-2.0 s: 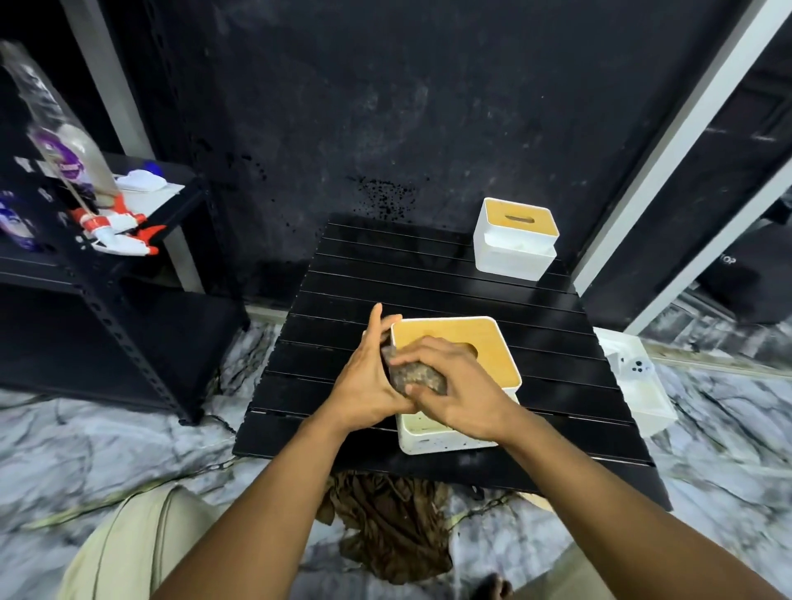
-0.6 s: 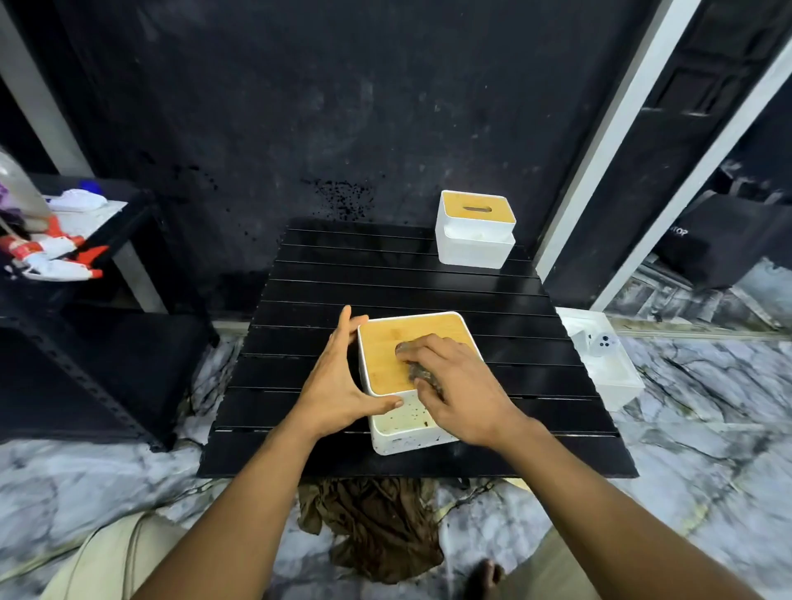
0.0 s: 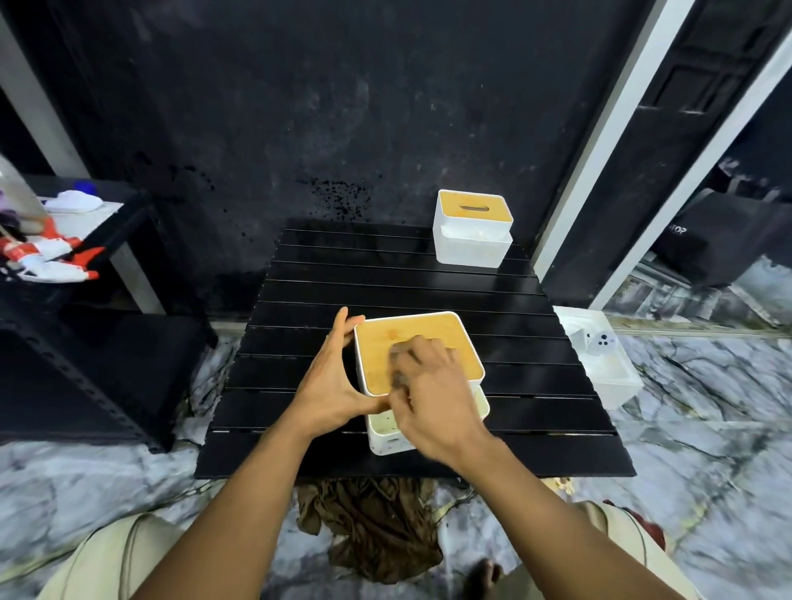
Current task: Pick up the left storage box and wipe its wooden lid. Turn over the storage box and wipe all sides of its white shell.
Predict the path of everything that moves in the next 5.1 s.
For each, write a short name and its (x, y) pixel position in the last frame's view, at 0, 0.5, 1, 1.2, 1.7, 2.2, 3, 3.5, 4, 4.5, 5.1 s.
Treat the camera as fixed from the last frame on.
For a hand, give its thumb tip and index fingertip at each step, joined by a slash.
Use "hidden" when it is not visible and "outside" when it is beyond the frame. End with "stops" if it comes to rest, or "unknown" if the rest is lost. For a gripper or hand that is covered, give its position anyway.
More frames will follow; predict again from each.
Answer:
white storage box with wooden lid: (420, 377) (417, 379) (414, 384) (419, 381) (412, 378) (411, 377) (416, 365) (419, 363) (423, 370) (416, 364) (417, 361)
small gray-brown cleaning rag: (401, 365) (363, 330) (462, 328) (411, 368) (488, 387) (454, 381) (464, 359) (466, 350) (467, 355) (463, 379) (450, 388)
left hand: (401, 405)/(355, 304) (400, 408)/(342, 310) (399, 411)/(356, 312) (406, 406)/(357, 316) (389, 342)/(385, 318) (416, 355)/(437, 339) (416, 352)/(440, 329) (414, 355)/(439, 330) (419, 358)/(445, 334) (412, 349)/(438, 326) (407, 349)/(438, 326)
right hand: (396, 386)/(386, 374) (363, 350)/(350, 320) (461, 334)/(463, 320) (416, 387)/(398, 361) (498, 369)/(507, 356) (452, 373)/(463, 345) (468, 352)/(462, 337) (471, 349)/(476, 336) (474, 334)/(467, 333) (468, 358)/(478, 356) (442, 397)/(445, 393)

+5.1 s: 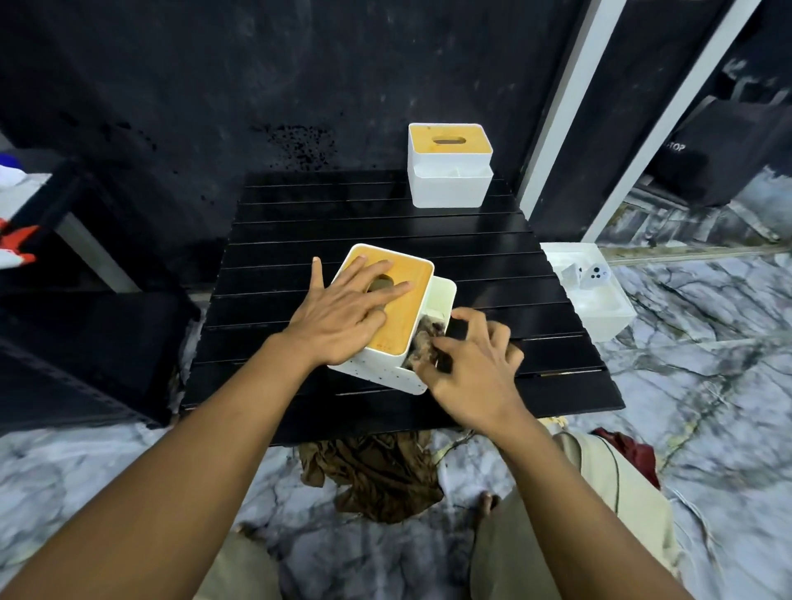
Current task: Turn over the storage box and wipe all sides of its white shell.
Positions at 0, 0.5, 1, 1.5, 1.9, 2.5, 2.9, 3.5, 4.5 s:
white storage box with wooden lid: (390, 318) (389, 318) (384, 323) (377, 339) (382, 331) (385, 331) (384, 325) (385, 320) (363, 356)
small gray-brown cleaning rag: (427, 343) (423, 339) (443, 341) (474, 336) (423, 385) (404, 389) (426, 387) (419, 387) (480, 367)
left hand: (378, 306)/(410, 278) (374, 304)/(410, 282) (374, 296)/(407, 282) (383, 315)/(408, 301) (390, 304)/(412, 284) (393, 310)/(414, 282) (393, 306)/(411, 276) (394, 302)/(412, 272) (382, 353)/(399, 311)
right hand: (418, 353)/(423, 348) (424, 318)/(424, 315) (460, 316)/(450, 315) (491, 318)/(489, 301) (397, 400)/(427, 382) (436, 351)/(462, 337) (391, 403)/(429, 371) (402, 395)/(430, 360) (516, 358)/(498, 342)

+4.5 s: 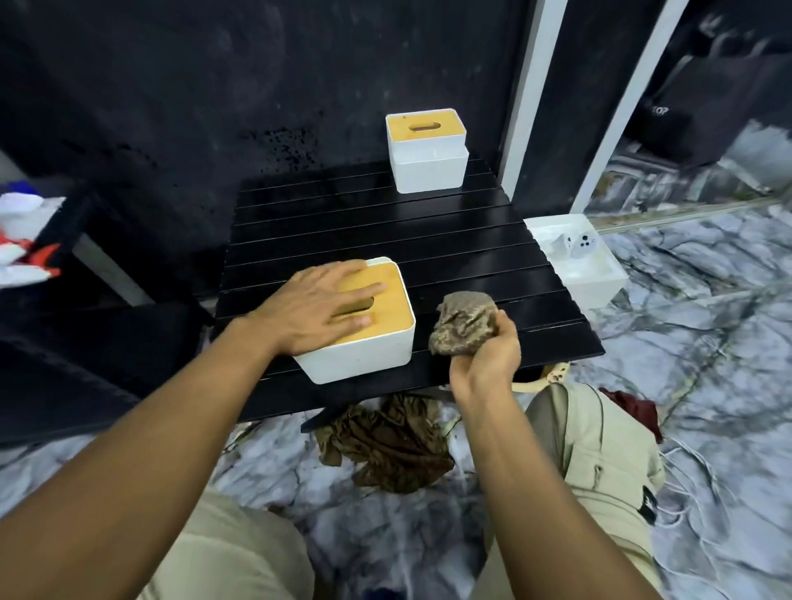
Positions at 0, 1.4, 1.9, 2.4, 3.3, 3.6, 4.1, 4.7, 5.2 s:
white storage box with wooden lid: (355, 322) (355, 314) (351, 310) (351, 310) (361, 306) (363, 302) (364, 302) (364, 302) (358, 293)
small gray-brown cleaning rag: (463, 323) (410, 321) (411, 354) (419, 330) (419, 322) (398, 343) (403, 342) (435, 272) (411, 333)
left hand: (371, 315)/(385, 281) (398, 286)/(372, 260) (377, 265)/(359, 246) (366, 284)/(374, 261) (383, 289)/(409, 267) (387, 285)/(411, 263) (390, 288)/(410, 262) (399, 285)/(411, 258) (395, 259)/(399, 243)
right hand: (493, 311)/(477, 298) (419, 298)/(437, 275) (415, 352)/(447, 314) (413, 347)/(431, 299) (419, 319)/(436, 293) (389, 359)/(413, 321) (399, 350)/(420, 319) (443, 272)/(455, 251) (411, 338)/(413, 312)

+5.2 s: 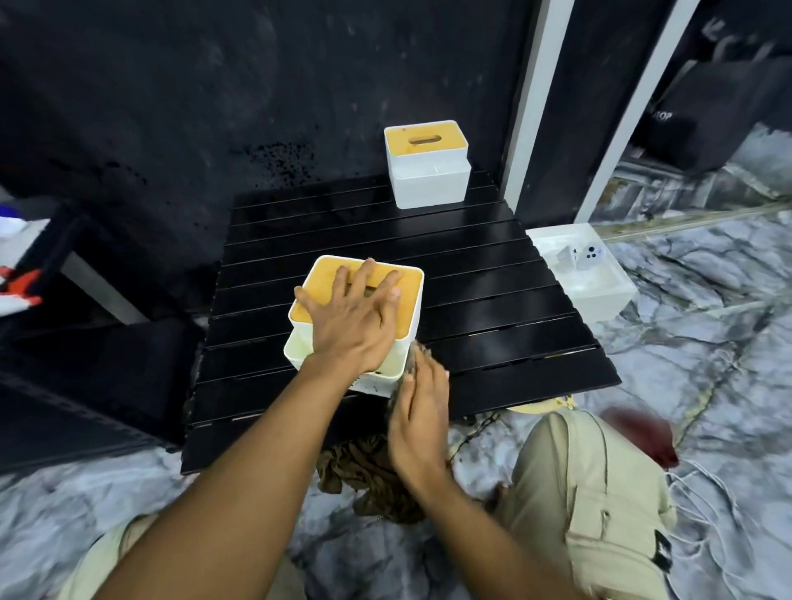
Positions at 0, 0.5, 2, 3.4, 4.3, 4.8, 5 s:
white storage box with wooden lid: (355, 323) (387, 332) (385, 323) (379, 332) (330, 328) stops
small gray-brown cleaning rag: (412, 365) (471, 347) (428, 333) (483, 337) (474, 326) (380, 330) (377, 306)
left hand: (394, 287)/(398, 267) (380, 312)/(392, 282) (370, 290)/(388, 274) (376, 314)/(364, 274) (354, 265)/(357, 222) (359, 278)/(369, 242) (358, 278)/(370, 243)
right hand: (413, 372)/(414, 341) (498, 338)/(499, 319) (416, 349)/(440, 310) (442, 376)/(457, 329) (458, 335)/(468, 307) (385, 325)/(384, 307) (392, 285)/(384, 266)

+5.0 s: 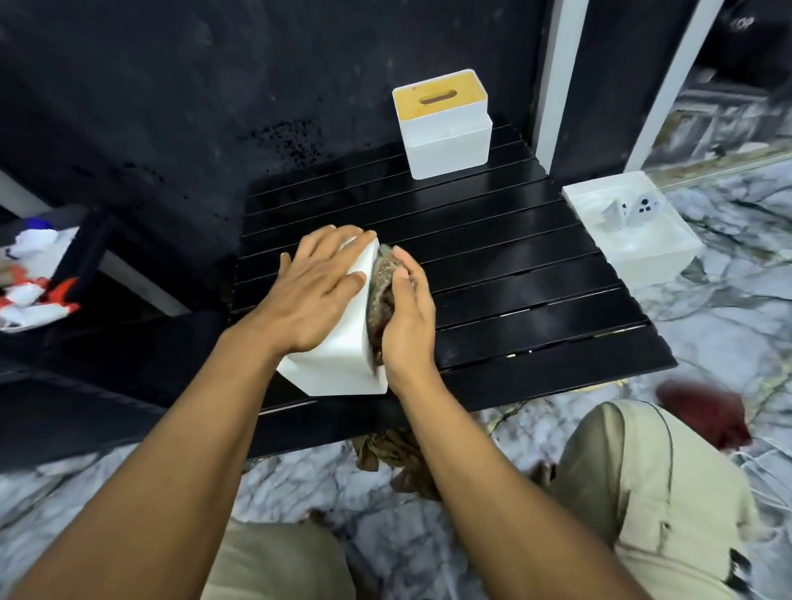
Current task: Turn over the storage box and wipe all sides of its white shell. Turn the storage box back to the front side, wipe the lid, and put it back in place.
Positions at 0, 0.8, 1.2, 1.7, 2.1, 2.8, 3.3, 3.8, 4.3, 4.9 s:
small gray-brown cleaning rag: (382, 297) (383, 320) (386, 302) (379, 312) (381, 322) (379, 318) (353, 409) (433, 352) (420, 378) (420, 378)
left hand: (357, 270)/(371, 228) (351, 265)/(373, 237) (350, 262)/(374, 236) (346, 254)/(375, 238) (344, 253)/(374, 235) (342, 257)/(373, 235) (340, 246)/(373, 231) (259, 261)/(268, 217) (303, 361)/(300, 338) (309, 329)/(354, 289)
right hand: (397, 273)/(388, 252) (388, 321)/(393, 298) (397, 287)/(389, 284) (392, 293)/(396, 278) (385, 328)/(393, 288) (390, 307)/(392, 286) (380, 371)/(378, 338) (432, 281)/(439, 253) (359, 328)/(352, 296) (416, 296)/(414, 275)

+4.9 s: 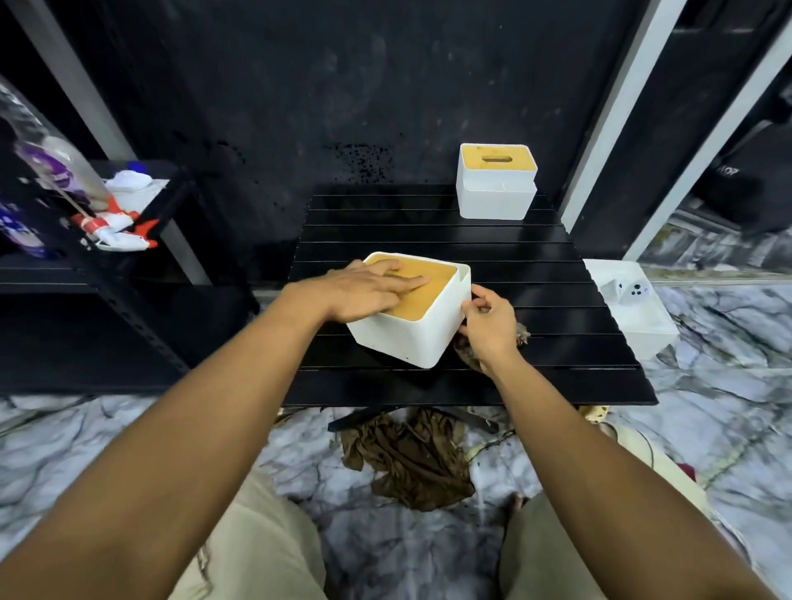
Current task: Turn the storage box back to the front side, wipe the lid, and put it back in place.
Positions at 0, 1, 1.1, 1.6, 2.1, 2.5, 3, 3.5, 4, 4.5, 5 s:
white storage box with wooden lid: (408, 308) (395, 320) (399, 318) (392, 316) (394, 318) (394, 319) (396, 324) (401, 331) (406, 333) (405, 328) (414, 324)
small gray-brown cleaning rag: (489, 346) (430, 344) (410, 361) (442, 335) (444, 335) (421, 354) (438, 304) (452, 316) (439, 280) (468, 280) (462, 280)
left hand: (392, 299)/(429, 280) (398, 298)/(413, 277) (402, 291)/(418, 277) (401, 294)/(415, 277) (399, 294)/(416, 281) (400, 293)/(417, 281) (394, 288)/(396, 263) (401, 299)/(403, 258) (393, 302)/(396, 254) (392, 293)/(394, 253) (395, 324)/(409, 292)
right hand: (465, 302)/(465, 286) (430, 335)/(465, 310) (380, 363)/(420, 330) (436, 334)/(463, 309) (448, 329)/(469, 310) (428, 344)/(452, 329) (443, 297)/(443, 284) (458, 293)/(454, 296) (452, 272)/(447, 279) (464, 283)/(461, 280) (463, 296)/(452, 277)

